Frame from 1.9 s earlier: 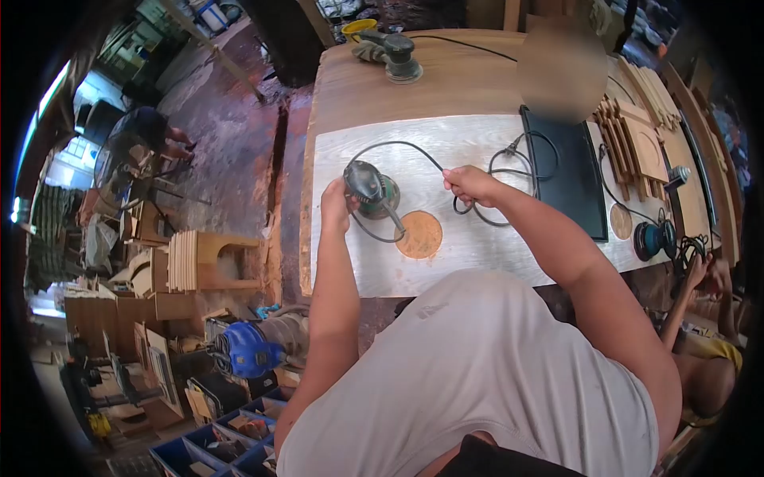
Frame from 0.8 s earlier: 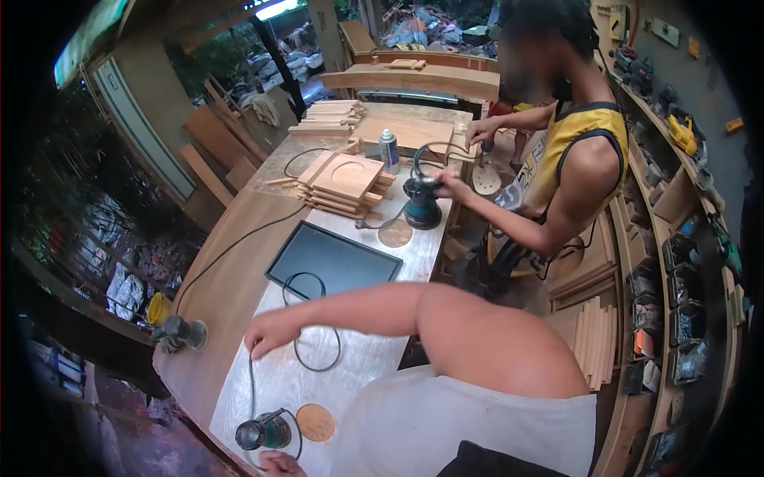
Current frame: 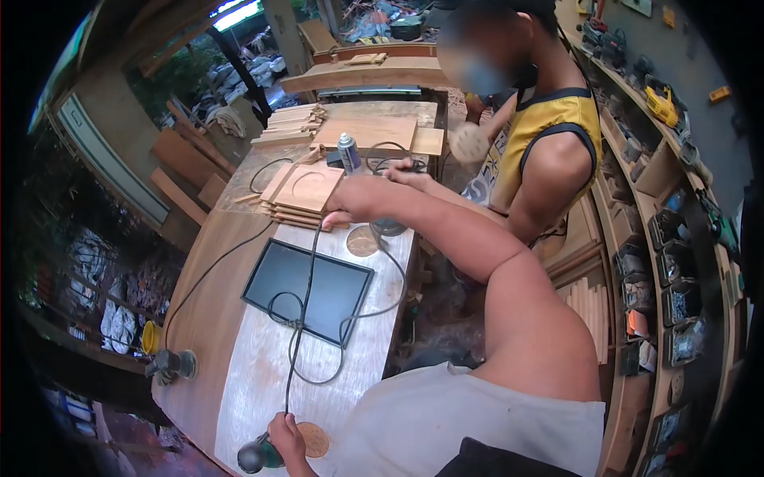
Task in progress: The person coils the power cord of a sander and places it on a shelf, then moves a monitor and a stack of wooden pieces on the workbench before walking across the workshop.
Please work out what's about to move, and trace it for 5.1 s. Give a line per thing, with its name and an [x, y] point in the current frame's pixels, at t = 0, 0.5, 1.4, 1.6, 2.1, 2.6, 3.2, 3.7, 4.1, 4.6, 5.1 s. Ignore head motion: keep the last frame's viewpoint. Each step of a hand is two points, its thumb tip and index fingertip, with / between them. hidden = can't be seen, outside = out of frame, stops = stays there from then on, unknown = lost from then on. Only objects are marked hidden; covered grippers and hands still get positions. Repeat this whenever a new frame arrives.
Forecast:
black power cord of the sander: [300, 328] [276, 337] [298, 370] [275, 367] [266, 444] [283, 438] [266, 446] [272, 450] [273, 443] [261, 434] [268, 434]
left hand: [289, 413]/[289, 418] [293, 405]/[301, 411] [296, 429]/[306, 435] [279, 444]/[295, 453] [279, 457]/[289, 449] [267, 454]/[279, 451] [250, 472]/[257, 467] [263, 453]/[276, 452] [257, 459]/[273, 458] [253, 450]/[263, 448] [257, 450]/[268, 448]
right hand: [326, 224]/[344, 211] [342, 317]/[344, 304] [311, 310]/[310, 309] [280, 262]/[273, 260] [297, 453]/[298, 439] [265, 442]/[266, 433] [297, 403]/[302, 390] [269, 455]/[269, 439] [253, 397]/[258, 392] [270, 428]/[257, 412] [266, 428]/[264, 412]

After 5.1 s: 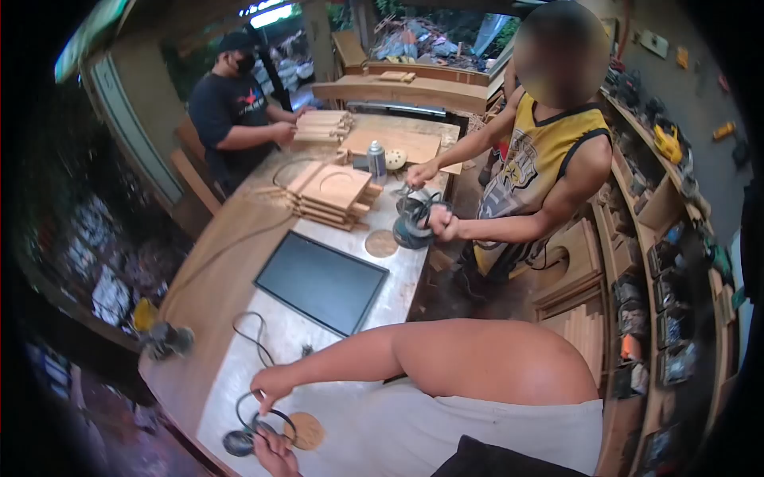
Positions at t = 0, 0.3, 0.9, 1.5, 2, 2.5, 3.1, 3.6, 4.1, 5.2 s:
black power cord of the sander: [265, 417] [267, 415] [280, 428] [255, 434] [264, 431] [271, 428] [257, 443] [250, 450] [252, 456] [254, 450]
left hand: [251, 432]/[263, 432] [248, 424]/[262, 428] [253, 437]/[266, 442] [235, 452]/[245, 449] [248, 437]/[261, 432] [248, 436]/[264, 437] [238, 462]/[248, 461] [235, 469]/[244, 469] stops
right hand: [264, 411]/[264, 395] [246, 404]/[243, 391] [282, 385]/[292, 384] [316, 370]/[319, 358] [249, 425]/[270, 419] [234, 397]/[246, 386] [261, 300]/[262, 294] [294, 215]/[292, 213] [371, 270]/[365, 281] [274, 375]/[280, 379]

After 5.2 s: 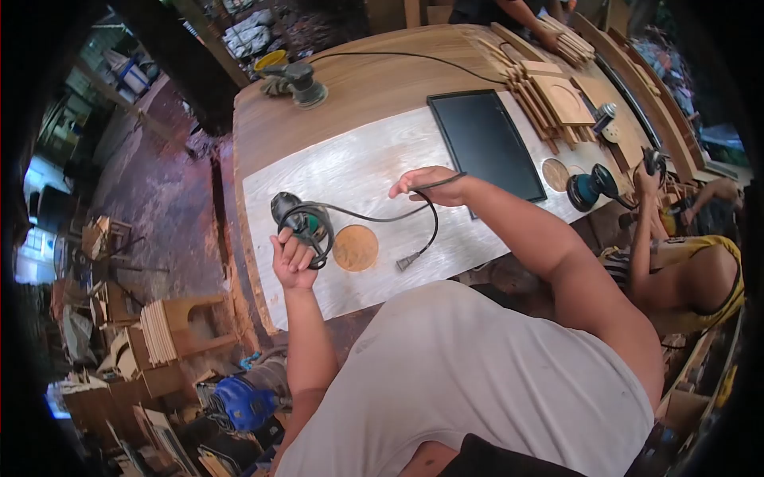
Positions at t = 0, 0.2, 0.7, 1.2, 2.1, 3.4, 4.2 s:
black power cord of the sander: [310, 230] [312, 225] [320, 216] [318, 222] [318, 215] [322, 217] [335, 220]
left hand: [270, 232]/[281, 239] [272, 229]/[282, 237] [282, 216]/[291, 223] [275, 224]/[285, 231] [281, 217]/[292, 223] [283, 220]/[299, 222] [311, 210]/[333, 215]
right hand: [404, 182]/[406, 191] [465, 186]/[473, 198] [459, 225]/[462, 244] [440, 180]/[446, 182] [467, 112]/[469, 109] [430, 113]/[433, 116] [326, 210]/[339, 197]

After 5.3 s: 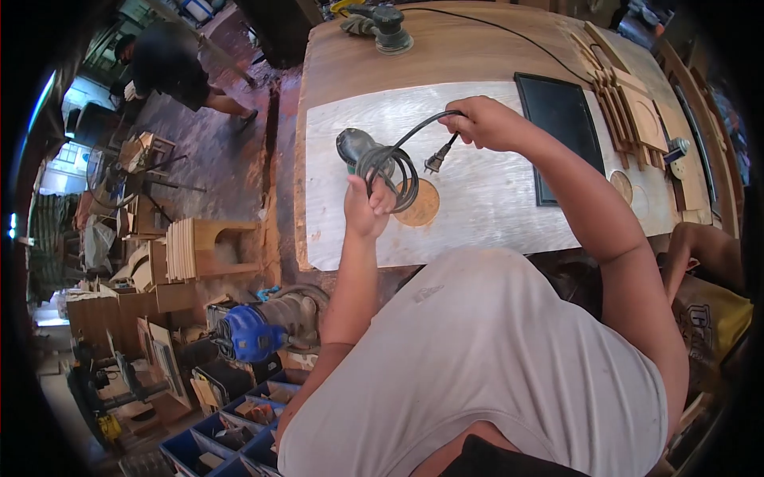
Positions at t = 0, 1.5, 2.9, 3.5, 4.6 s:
black power cord of the sander: [390, 174] [363, 197] [373, 172] [435, 172] [436, 204]
left hand: [347, 171]/[372, 178] [327, 205]/[344, 211] [356, 181]/[378, 189] [398, 173]/[408, 177] [439, 247]/[423, 214]
right hand: [443, 116]/[458, 129] [392, 200]/[391, 206] [390, 191]/[392, 172] outside [417, 182]/[420, 184]

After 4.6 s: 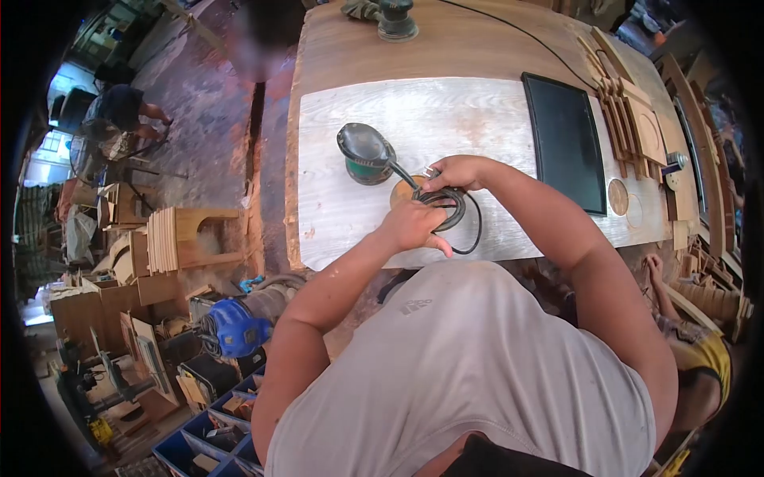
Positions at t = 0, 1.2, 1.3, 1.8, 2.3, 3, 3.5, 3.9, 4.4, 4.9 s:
black power cord of the sander: [443, 207] [460, 199] [461, 199] [446, 205] [440, 200] [418, 182] [400, 183] [395, 193] [390, 211] [394, 210]
left hand: [447, 254]/[430, 219] [458, 213]/[445, 190] [458, 212]/[446, 191] [457, 229]/[447, 201] [449, 219]/[438, 204] [392, 167]/[401, 181] [370, 178]/[385, 184] [357, 196]/[376, 202] [360, 222]/[380, 226] [373, 218]/[387, 219]
right hand: [423, 183]/[425, 184] [625, 108]/[609, 102] [629, 101]/[614, 93] [477, 176]/[453, 160] [438, 190]/[446, 190] [424, 172]/[408, 164] [482, 171]/[473, 170] [459, 190]/[458, 187] [419, 185]/[410, 189] [415, 192]/[406, 200]

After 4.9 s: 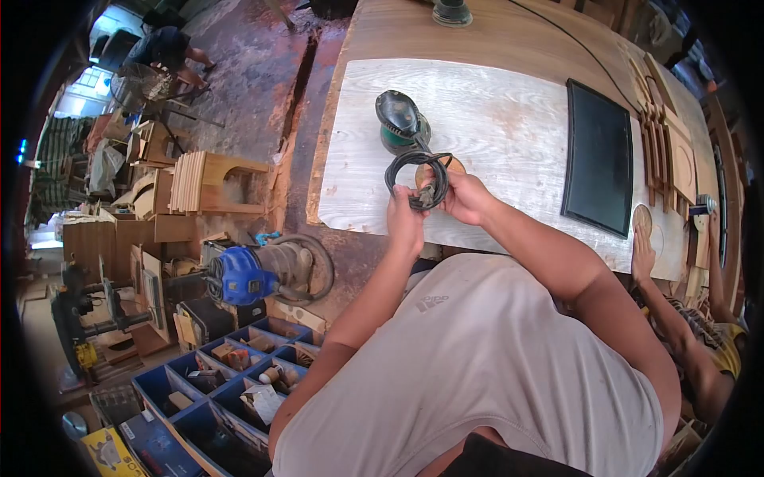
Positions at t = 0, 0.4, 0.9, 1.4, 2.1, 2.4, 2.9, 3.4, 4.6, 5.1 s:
black power cord of the sander: [417, 179] [425, 175] [428, 170] [441, 167] [434, 167] [432, 163] [434, 165] [430, 166] [425, 175] [429, 173]
left hand: [395, 183]/[409, 187] [404, 175]/[415, 181] [409, 165]/[415, 172] [425, 169]/[431, 173] [413, 167]/[421, 170] [405, 163]/[421, 163] [417, 171]/[425, 168] [415, 167]/[420, 163] [405, 174]/[411, 160] [416, 169]/[410, 150]
right hand: [440, 166]/[430, 172] [440, 167]/[438, 180] [442, 229]/[436, 223] [463, 223]/[460, 193] [443, 214]/[435, 196] [439, 205]/[428, 183] [440, 180]/[435, 160] [428, 166]/[427, 151] [429, 172]/[424, 150] [427, 170]/[434, 169]

